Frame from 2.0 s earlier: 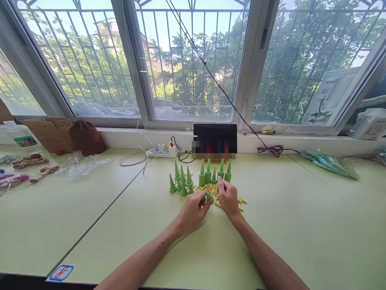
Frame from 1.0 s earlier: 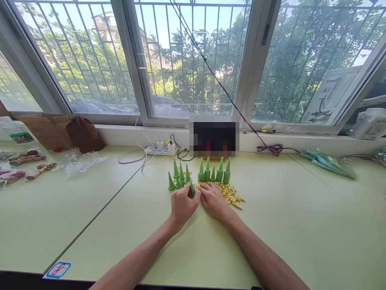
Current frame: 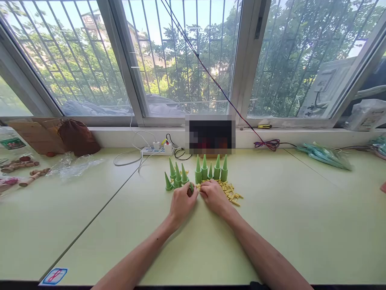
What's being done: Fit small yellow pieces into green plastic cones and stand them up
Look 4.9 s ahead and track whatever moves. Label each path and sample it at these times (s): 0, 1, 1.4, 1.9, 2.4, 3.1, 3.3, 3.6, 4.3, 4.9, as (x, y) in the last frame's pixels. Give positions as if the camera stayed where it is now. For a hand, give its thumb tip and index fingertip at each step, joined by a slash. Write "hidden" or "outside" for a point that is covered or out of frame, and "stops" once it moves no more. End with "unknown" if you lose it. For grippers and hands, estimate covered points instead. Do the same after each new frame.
green plastic cone: (191, 188) (195, 184) (194, 187) (198, 185) (200, 189) (198, 185) (197, 184) (196, 184) (194, 182) (194, 182)
left hand: (196, 188)/(194, 194) (198, 188)/(197, 190) (199, 189)/(196, 187) (198, 192)/(198, 187) (200, 193)/(201, 196) (196, 190)/(200, 186) (196, 190)/(199, 182) (198, 189)/(199, 184) (195, 187)/(194, 175) (196, 194)/(196, 200)
right hand: (202, 191)/(201, 197) (201, 191)/(200, 195) (201, 191)/(200, 195) (203, 191)/(201, 195) (205, 188)/(199, 188) (202, 190)/(197, 187) (201, 190)/(197, 188) stops

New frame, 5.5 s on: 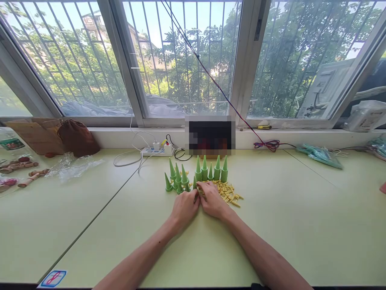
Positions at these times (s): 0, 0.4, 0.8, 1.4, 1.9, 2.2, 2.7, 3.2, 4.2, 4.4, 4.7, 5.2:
green plastic cone: (210, 173) (210, 173) (210, 173) (210, 173) (210, 173) (210, 173) (210, 173) (210, 174) (205, 186) (203, 189) (199, 185) (200, 185)
left hand: (196, 196)/(197, 201) (196, 196)/(197, 202) (196, 195)/(197, 200) (196, 195)/(198, 198) (198, 195)/(200, 199) (199, 196)/(200, 199) (200, 196)/(201, 200) (199, 196)/(201, 200) (205, 195)/(204, 186) (206, 196)/(202, 199) (207, 193)/(198, 199) (206, 192)/(200, 197)
right hand: (203, 196)/(195, 185) (203, 196)/(195, 184) (203, 196)/(195, 183) (202, 197)/(195, 182) (209, 182)/(206, 168) (210, 181)/(207, 164) (211, 179)/(207, 165) (212, 178)/(206, 167) (211, 180)/(200, 179) (210, 181)/(199, 182) (220, 176)/(213, 176) (211, 187)/(209, 190)

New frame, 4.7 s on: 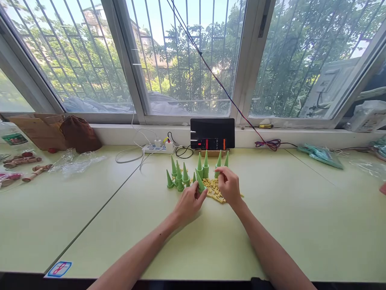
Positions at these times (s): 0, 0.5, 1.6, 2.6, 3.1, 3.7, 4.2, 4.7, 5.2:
left hand: (207, 191)/(199, 196) (206, 190)/(201, 194) (207, 189)/(205, 188) (208, 187)/(208, 182) (207, 186)/(209, 181) (206, 187)/(205, 181) (207, 188)/(205, 183) (207, 189)/(205, 186) (204, 185)/(200, 175)
right hand: (221, 174)/(214, 174) (212, 185)/(209, 187) (210, 187)/(211, 188) (211, 180)/(212, 182) (210, 180)/(212, 182) (209, 179)/(212, 184) stops

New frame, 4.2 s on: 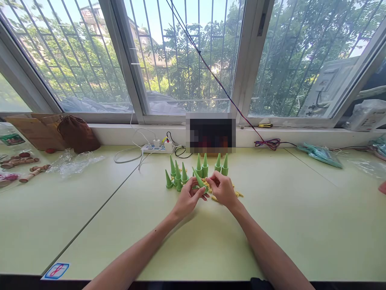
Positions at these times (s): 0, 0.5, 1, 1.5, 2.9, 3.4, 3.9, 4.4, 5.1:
left hand: (206, 187)/(204, 183) (207, 189)/(204, 186) (203, 185)/(200, 174) stops
right hand: (207, 179)/(213, 185) (207, 180)/(213, 186) (206, 180)/(212, 186) (206, 181)/(209, 187) (205, 182)/(204, 183) (206, 180)/(204, 179) (205, 182)/(203, 182) (205, 182)/(208, 189) (205, 180)/(209, 192)

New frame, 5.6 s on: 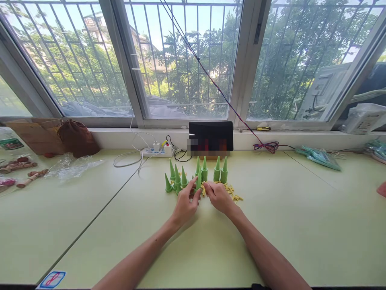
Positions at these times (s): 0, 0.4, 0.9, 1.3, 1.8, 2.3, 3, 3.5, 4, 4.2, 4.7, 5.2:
right hand: (205, 183)/(209, 195) (202, 188)/(203, 186) (203, 188)/(204, 187) (205, 185)/(208, 193) (205, 185)/(206, 190) (204, 183)/(205, 188) (202, 187)/(202, 183) (203, 187)/(202, 188) (203, 187)/(203, 193) (203, 187)/(204, 194) stops

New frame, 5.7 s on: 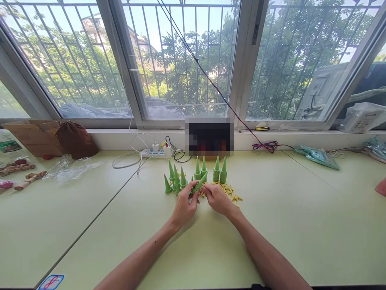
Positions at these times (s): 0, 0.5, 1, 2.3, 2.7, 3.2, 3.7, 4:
left hand: (200, 190)/(201, 183) (199, 189)/(199, 182) (199, 188)/(196, 182) (194, 183)/(196, 198) (196, 185)/(197, 199) (201, 190)/(196, 199) (201, 191)/(198, 197) (200, 191)/(194, 198)

